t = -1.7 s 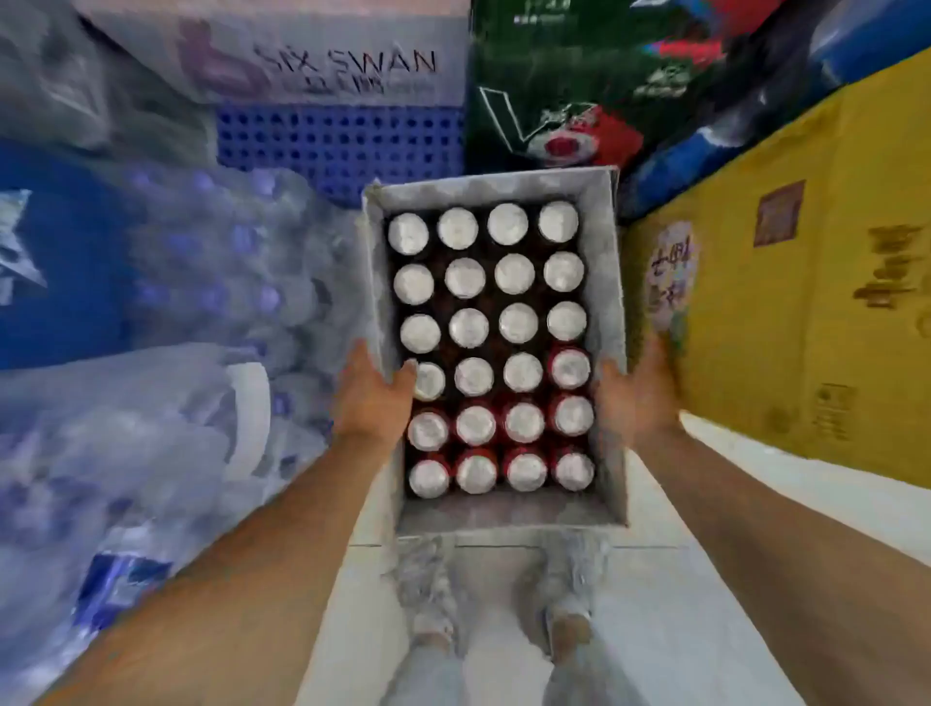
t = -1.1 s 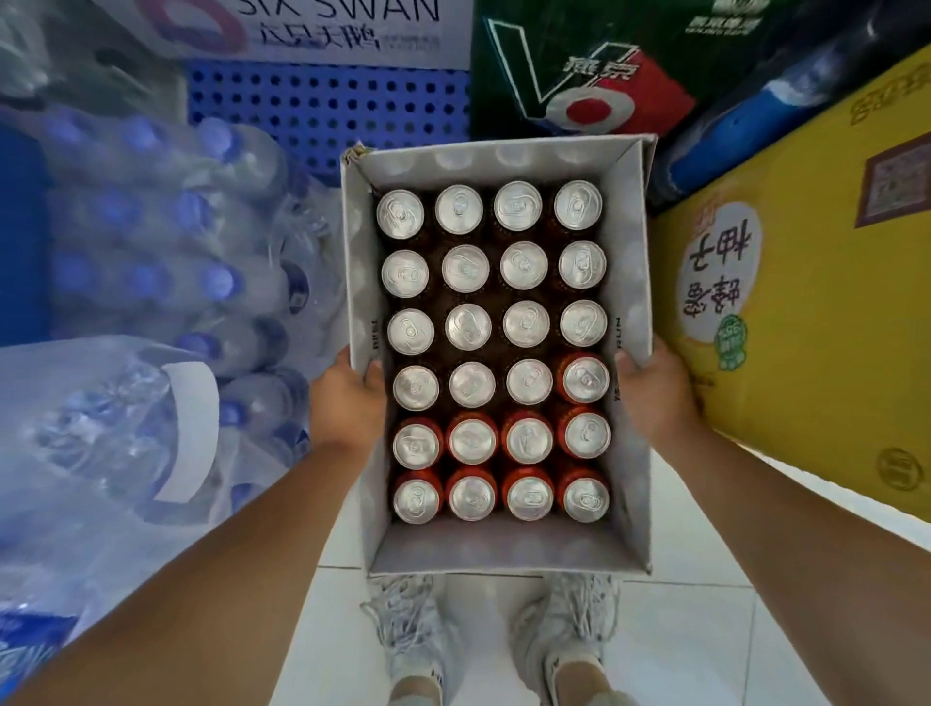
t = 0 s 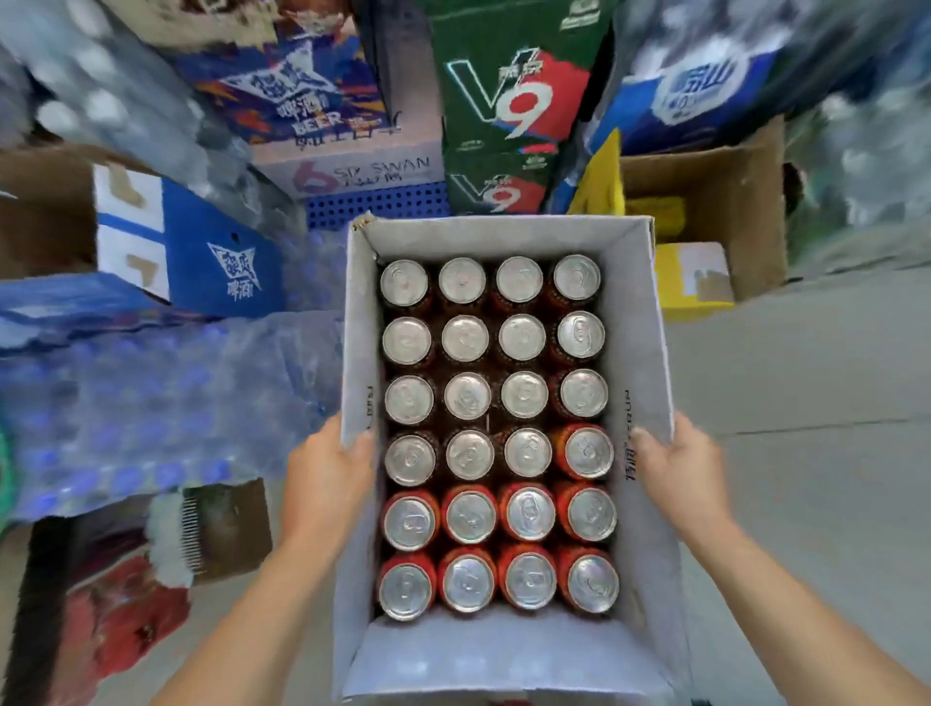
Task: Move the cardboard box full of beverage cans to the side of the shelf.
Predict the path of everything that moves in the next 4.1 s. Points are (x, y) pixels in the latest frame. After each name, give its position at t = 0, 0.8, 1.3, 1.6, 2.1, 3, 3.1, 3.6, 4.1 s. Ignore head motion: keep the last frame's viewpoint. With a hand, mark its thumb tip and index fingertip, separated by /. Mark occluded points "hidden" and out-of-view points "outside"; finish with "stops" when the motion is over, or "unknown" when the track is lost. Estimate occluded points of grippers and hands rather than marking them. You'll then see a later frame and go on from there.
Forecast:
cardboard box of cans: (505, 451) outside outside outside outside outside outside outside outside
left hand: (361, 427)/(361, 427) outside outside outside outside outside outside outside outside
right hand: (638, 429)/(643, 426) outside outside outside outside outside outside outside outside

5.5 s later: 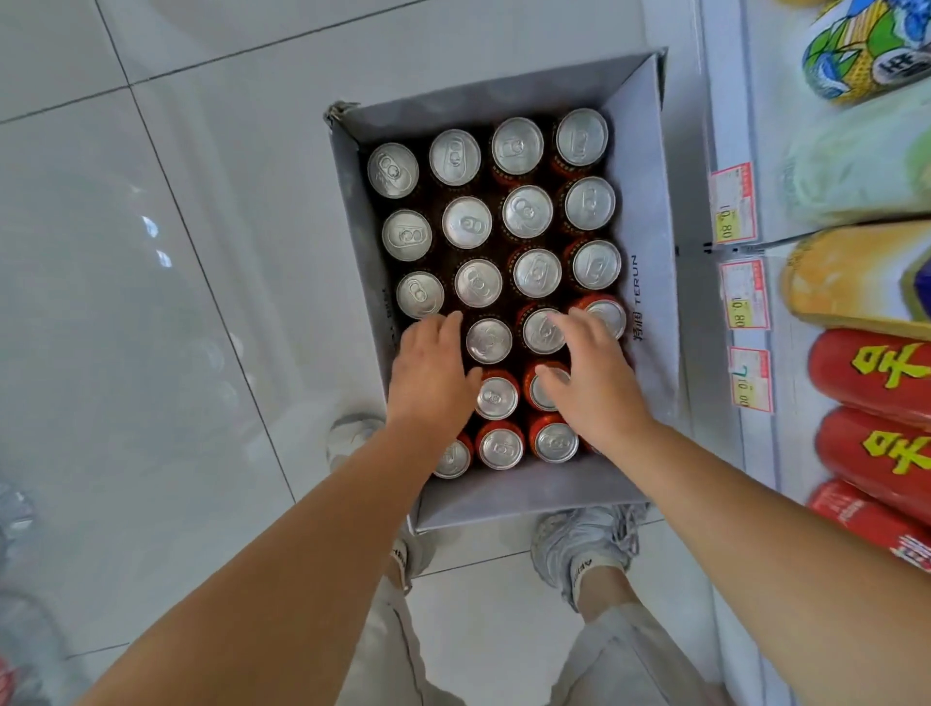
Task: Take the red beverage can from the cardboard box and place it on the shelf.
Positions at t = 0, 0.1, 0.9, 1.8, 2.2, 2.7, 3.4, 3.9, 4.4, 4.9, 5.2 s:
red beverage can: (432, 352) (432, 353) (450, 375) hidden hidden hidden hidden hidden hidden hidden hidden
red beverage can: (544, 330) (541, 332) (653, 383) hidden hidden hidden hidden hidden hidden hidden hidden
left hand: (477, 363)/(453, 307) (463, 363)/(438, 317) (467, 418)/(441, 327) unknown
right hand: (541, 364)/(550, 312) (528, 360)/(546, 302) (587, 401)/(645, 319) unknown

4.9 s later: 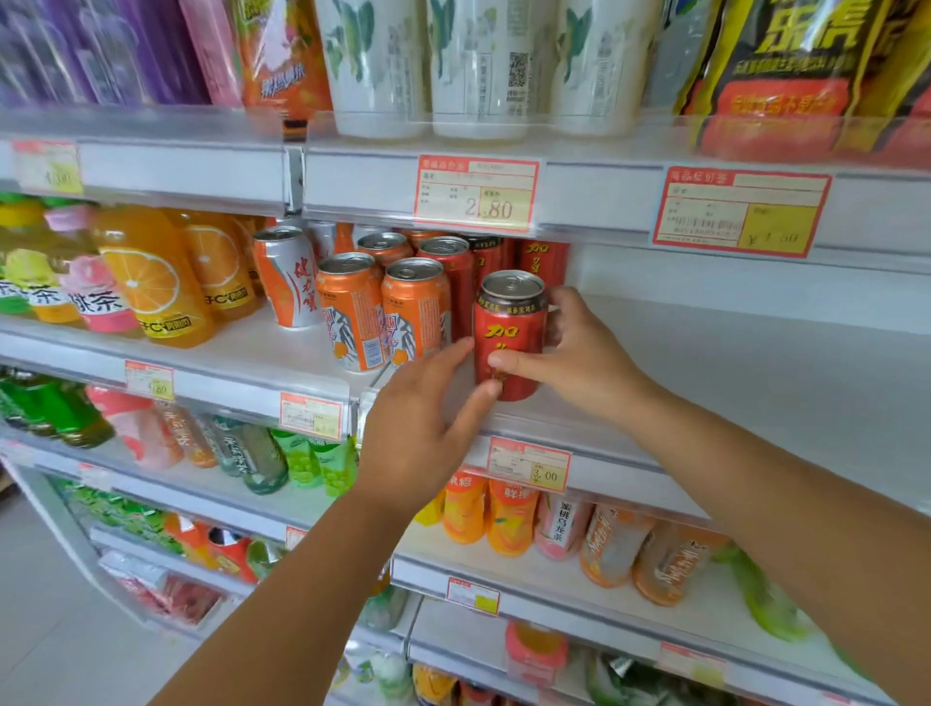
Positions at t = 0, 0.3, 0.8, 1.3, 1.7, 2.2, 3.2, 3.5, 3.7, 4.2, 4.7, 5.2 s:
red beverage can: (509, 335) (533, 292) (530, 276) (536, 262) stops
red beverage can: outside outside outside outside outside outside outside outside (186, 705) (362, 450) (377, 422) (383, 426)
red beverage can: outside outside outside outside outside outside outside outside (317, 664) (540, 349) (522, 320) (507, 302)
left hand: (495, 384)/(474, 340) (511, 450)/(476, 400) (509, 448)/(472, 403) (330, 601)/(330, 565) outside outside outside outside outside/(188, 647) (401, 460)/(350, 371) (416, 428)/(368, 357) (418, 431)/(380, 358)
right hand: (486, 359)/(525, 298) (507, 308)/(550, 267) (504, 291)/(543, 268) (472, 467)/(456, 437) outside outside outside outside/(336, 688) outside/(347, 599) (526, 360)/(570, 293) (500, 333)/(537, 271) (487, 329)/(529, 296)

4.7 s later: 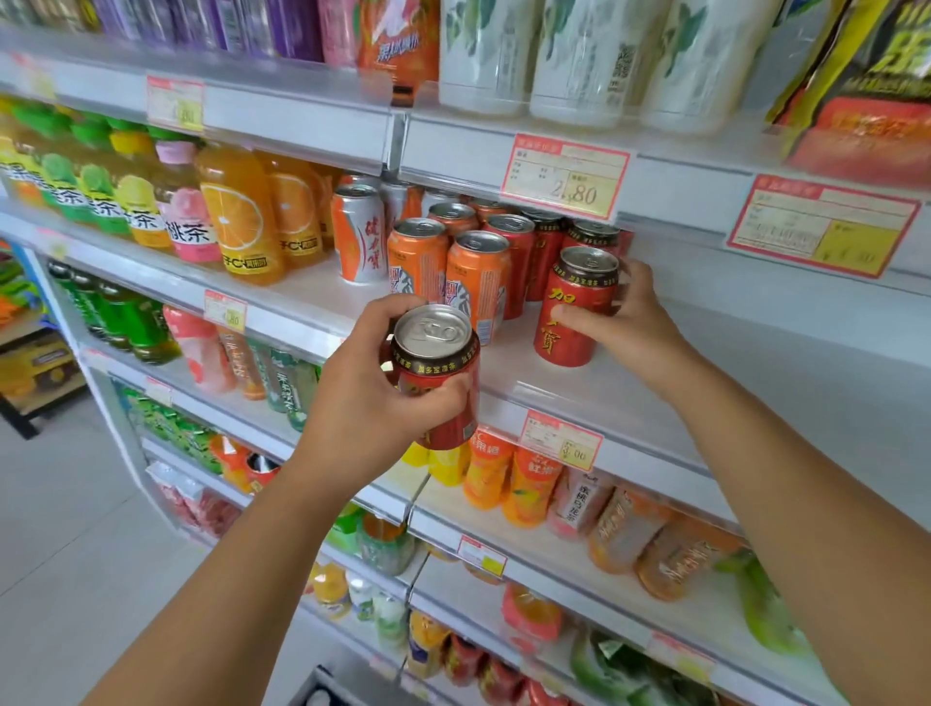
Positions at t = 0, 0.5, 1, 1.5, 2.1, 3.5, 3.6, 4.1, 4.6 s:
red beverage can: (436, 376) (442, 379) (473, 360) (565, 311) (533, 307) hidden hidden hidden hidden
red beverage can: (576, 306) (563, 287) (570, 259) stops
red beverage can: outside outside outside outside outside outside outside outside (224, 649)
red beverage can: outside outside outside outside outside outside outside outside (316, 629)
left hand: (471, 386)/(437, 316) (475, 388)/(446, 319) (495, 359)/(470, 296) (513, 396)/(481, 335) (494, 411)/(466, 358) outside outside outside (278, 670)/(227, 620)
right hand: (553, 314)/(597, 261) (539, 310)/(584, 284) (490, 421)/(505, 311) (537, 340)/(588, 270) (507, 332)/(568, 290) outside outside outside (301, 672)/(334, 585)

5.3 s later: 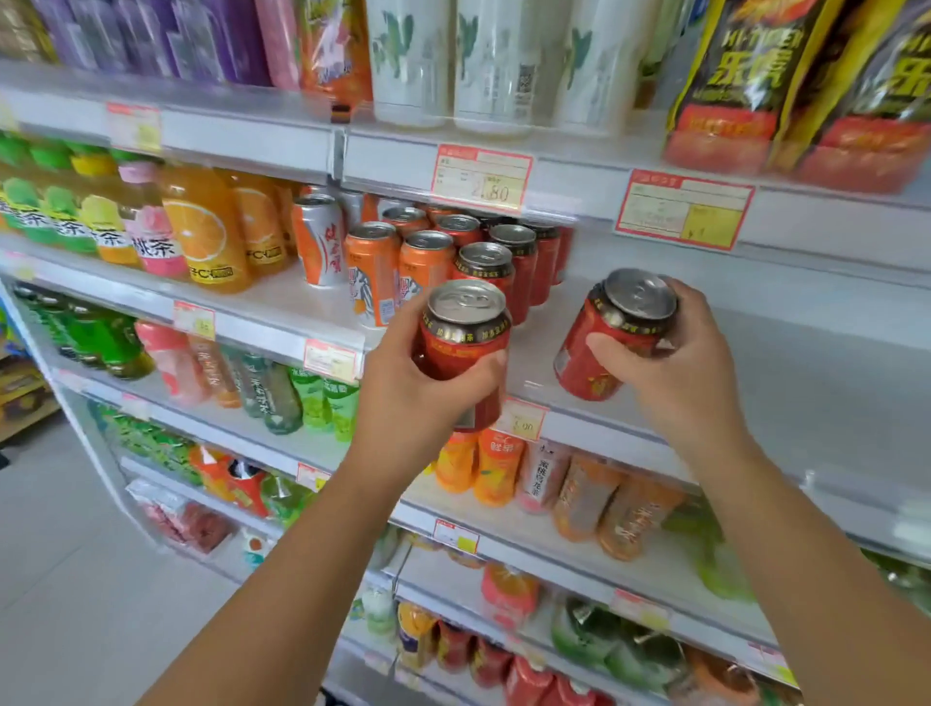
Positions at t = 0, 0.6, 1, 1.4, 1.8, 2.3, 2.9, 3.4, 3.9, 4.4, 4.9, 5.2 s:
red beverage can: (465, 354) (568, 315) (566, 313) (568, 310) (571, 306) (566, 315) (570, 308) (584, 274) (581, 262) stops
red beverage can: (614, 335) (640, 310) (625, 288) (602, 258) (597, 253) (605, 243) (605, 243) (605, 243) (605, 243) hidden hidden hidden
left hand: (499, 361)/(468, 294) (599, 319)/(552, 264) (590, 317)/(535, 266) (591, 327)/(538, 269) (593, 324)/(538, 263) (558, 374)/(531, 327) (545, 408)/(519, 369) (546, 407)/(520, 369) (526, 400)/(505, 353) outside outside outside
right hand: (586, 342)/(632, 279) (618, 322)/(655, 268) (602, 311)/(638, 273) (579, 273)/(616, 251) (573, 265)/(609, 244) (551, 362)/(586, 279) (543, 330)/(592, 286) (572, 295)/(598, 269) (586, 295)/(613, 262) (334, 668)/(326, 634) outside outside

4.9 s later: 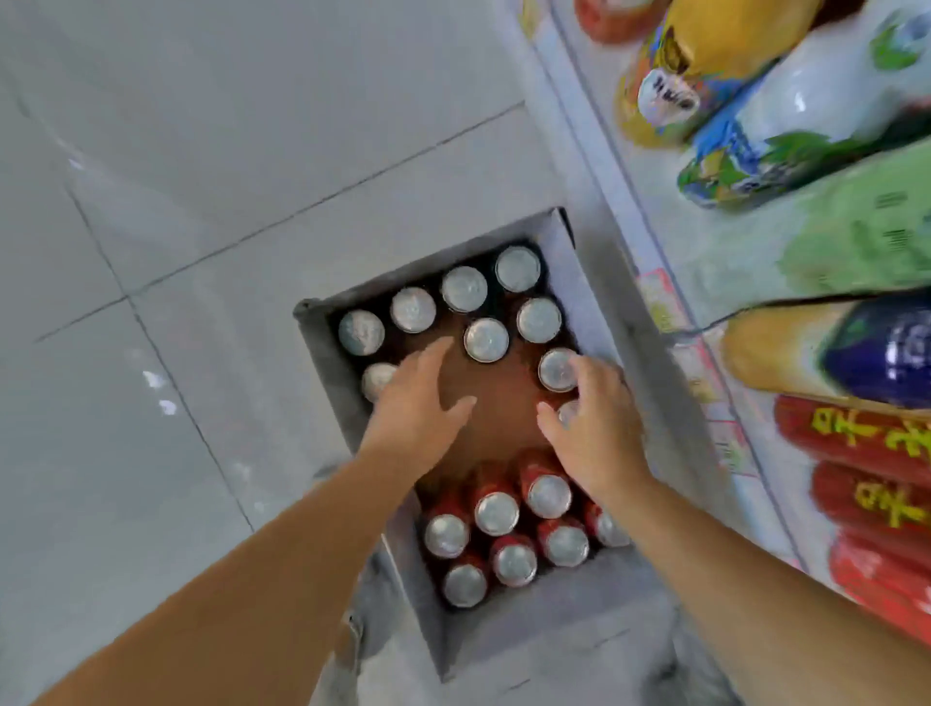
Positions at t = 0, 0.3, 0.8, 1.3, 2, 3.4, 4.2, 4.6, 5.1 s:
red beverage can: (486, 341) (487, 340) (471, 403) hidden hidden hidden hidden hidden hidden
red beverage can: (559, 370) (553, 366) (653, 431) hidden hidden hidden hidden hidden hidden
left hand: (475, 396)/(448, 334) (491, 377)/(494, 306) (507, 458)/(466, 336) unknown
right hand: (539, 409)/(564, 368) (525, 386)/(564, 333) (612, 462)/(707, 377) unknown

